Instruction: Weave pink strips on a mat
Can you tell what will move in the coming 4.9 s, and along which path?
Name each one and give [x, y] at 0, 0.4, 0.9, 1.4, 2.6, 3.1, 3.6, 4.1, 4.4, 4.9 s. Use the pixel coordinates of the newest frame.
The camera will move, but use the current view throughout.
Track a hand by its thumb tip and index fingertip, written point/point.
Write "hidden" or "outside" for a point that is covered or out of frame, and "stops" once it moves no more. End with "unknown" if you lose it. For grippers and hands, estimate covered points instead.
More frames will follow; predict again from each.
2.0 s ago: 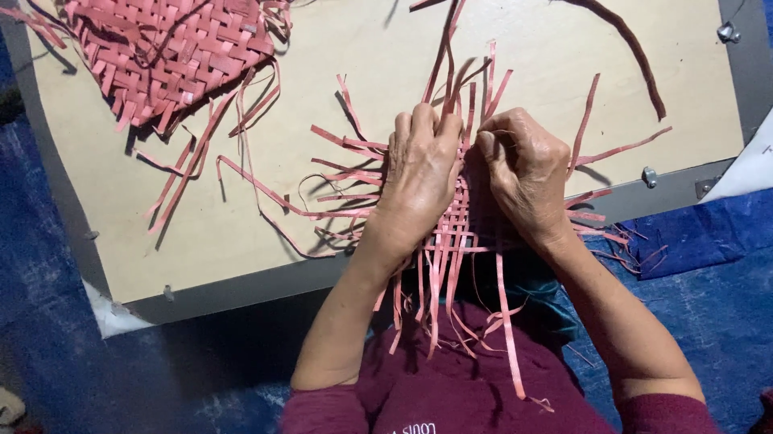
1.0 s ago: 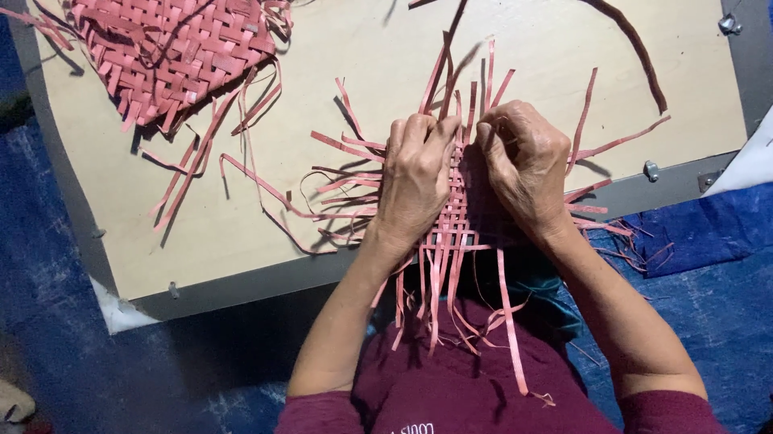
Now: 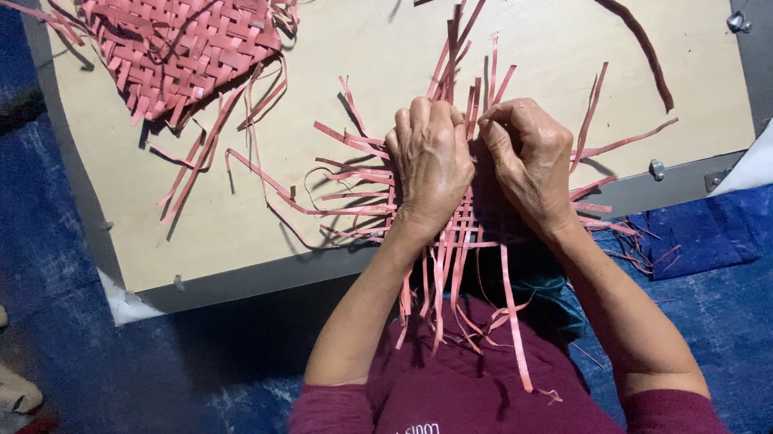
small half-woven pink mat with loose strip ends: [465, 193] [464, 195] [463, 196] [462, 187] [466, 193] [464, 188] [464, 188] [463, 187] [467, 191] [466, 177]
left hand: [460, 134]/[457, 131] [457, 131]/[457, 129] [454, 143]/[455, 146] [458, 142]/[472, 115] [450, 151]/[472, 128] [445, 145]/[455, 110] [455, 144]/[460, 134] [454, 139]/[459, 133] [452, 142]/[457, 140] [416, 134]/[441, 112]
right hand: [483, 117]/[483, 125] [483, 115]/[485, 127] [474, 132]/[475, 135] [510, 161]/[510, 132] [502, 153]/[506, 128] [488, 145]/[476, 140] [485, 140]/[472, 136] [484, 143]/[471, 133] [490, 153]/[492, 127] [506, 112]/[500, 85]

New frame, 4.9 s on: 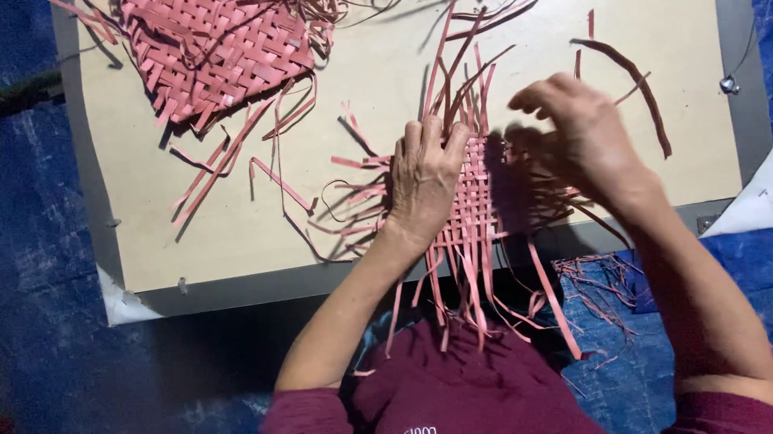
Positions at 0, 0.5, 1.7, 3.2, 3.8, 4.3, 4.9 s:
small half-woven pink mat with loose strip ends: [473, 190] [466, 187] [458, 186] [461, 186] [460, 184] stops
left hand: [427, 145]/[454, 126] [439, 151]/[456, 142] [422, 149]/[440, 109] [440, 134]/[437, 136] [429, 138]/[435, 141] [433, 138]/[436, 137] [423, 139]/[440, 133]
right hand: [516, 131]/[512, 106] [481, 126]/[473, 109] [466, 124]/[466, 123] [452, 119]/[467, 123] [467, 114]/[471, 109] [465, 138]/[469, 126] [460, 130]/[457, 125]

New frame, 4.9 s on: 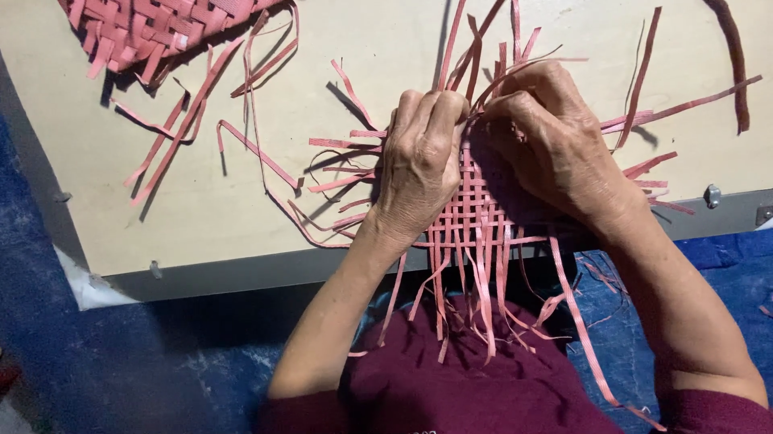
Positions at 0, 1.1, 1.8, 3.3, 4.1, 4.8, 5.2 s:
left hand: [435, 126]/[460, 124] [457, 130]/[463, 86] [457, 124]/[464, 87] [460, 126]/[469, 91] [458, 105]/[462, 106] [442, 115]/[453, 123] [443, 136]/[469, 95]
right hand: [487, 119]/[484, 112] [492, 127]/[487, 109] [494, 121]/[494, 118] [482, 116]/[493, 122] [485, 105]/[487, 109] [503, 153]/[519, 109] [506, 150]/[504, 116]

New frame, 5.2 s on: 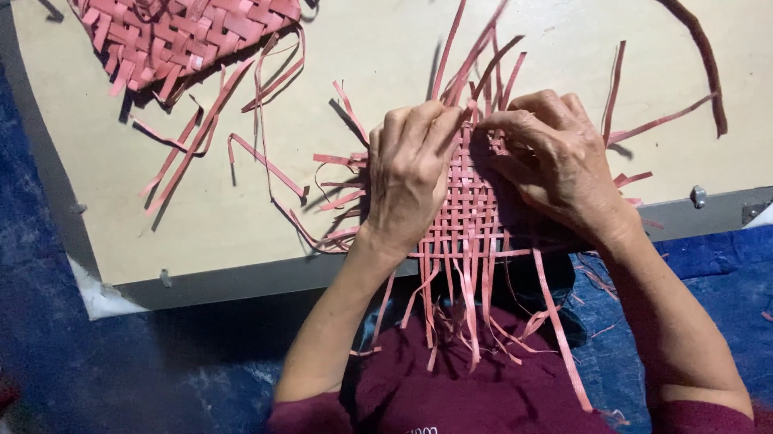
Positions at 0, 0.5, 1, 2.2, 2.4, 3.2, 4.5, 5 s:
small half-woven pink mat with loose strip ends: [471, 192] [470, 198] [474, 206] [472, 210] [470, 211] [473, 210] [463, 212] [460, 208]
left hand: [432, 143]/[452, 103] [444, 136]/[454, 130] [450, 171]/[447, 145] [467, 179]/[447, 155] [467, 179]/[445, 152] [466, 173]/[448, 161] [423, 137]/[429, 125] [430, 123]/[431, 124]
right hand: [490, 154]/[486, 122] [490, 160]/[486, 130] [490, 162]/[479, 143] [474, 176]/[470, 144] [476, 175]/[468, 145] [522, 144]/[505, 141] [479, 158]/[466, 158] [462, 164]/[450, 156]

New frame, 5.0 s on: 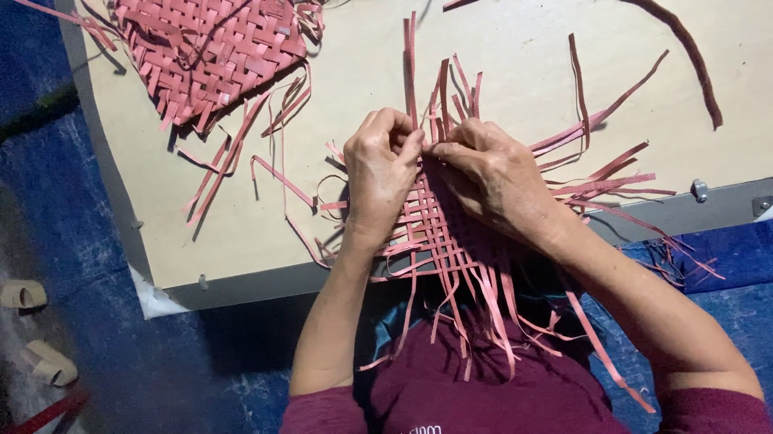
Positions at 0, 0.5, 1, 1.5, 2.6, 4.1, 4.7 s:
left hand: [416, 133]/[415, 133] [411, 137]/[387, 79] [427, 127]/[427, 131] [437, 158]/[435, 152] [456, 174]/[435, 145] [411, 160]/[414, 160] [419, 165]/[417, 165]
right hand: [446, 168]/[433, 161] [426, 170]/[439, 154] [447, 150]/[438, 151] [443, 150]/[442, 147] [474, 170]/[460, 148] [459, 159]/[455, 156] [464, 164]/[454, 156]

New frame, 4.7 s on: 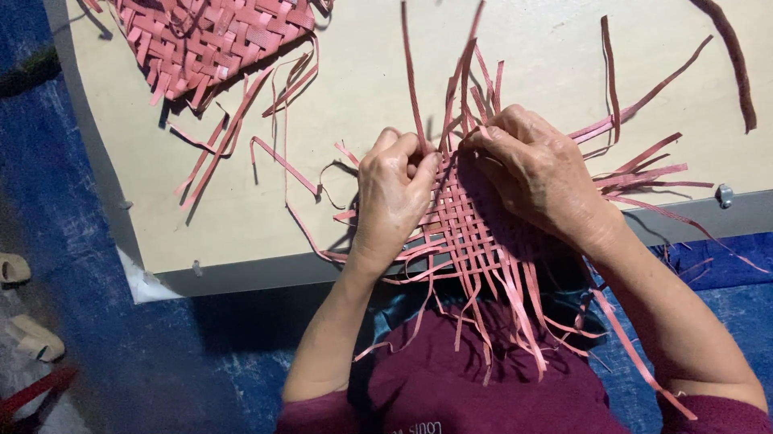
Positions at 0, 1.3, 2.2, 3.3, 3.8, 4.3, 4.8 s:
small half-woven pink mat with loose strip ends: [469, 213] [464, 213] [467, 211] [464, 210] [465, 209] [472, 205] [468, 192]
left hand: [433, 155]/[431, 155] [429, 170]/[430, 155] [412, 168]/[430, 175] [435, 172]/[429, 160] [425, 156]/[419, 166] [392, 212]/[389, 197] [459, 276]/[463, 286]
right hand: [482, 157]/[473, 148] [457, 154]/[453, 149] [447, 158]/[455, 146] [453, 154]/[454, 143] [453, 156]/[457, 142] [454, 141]/[459, 139] [448, 136]/[465, 122]

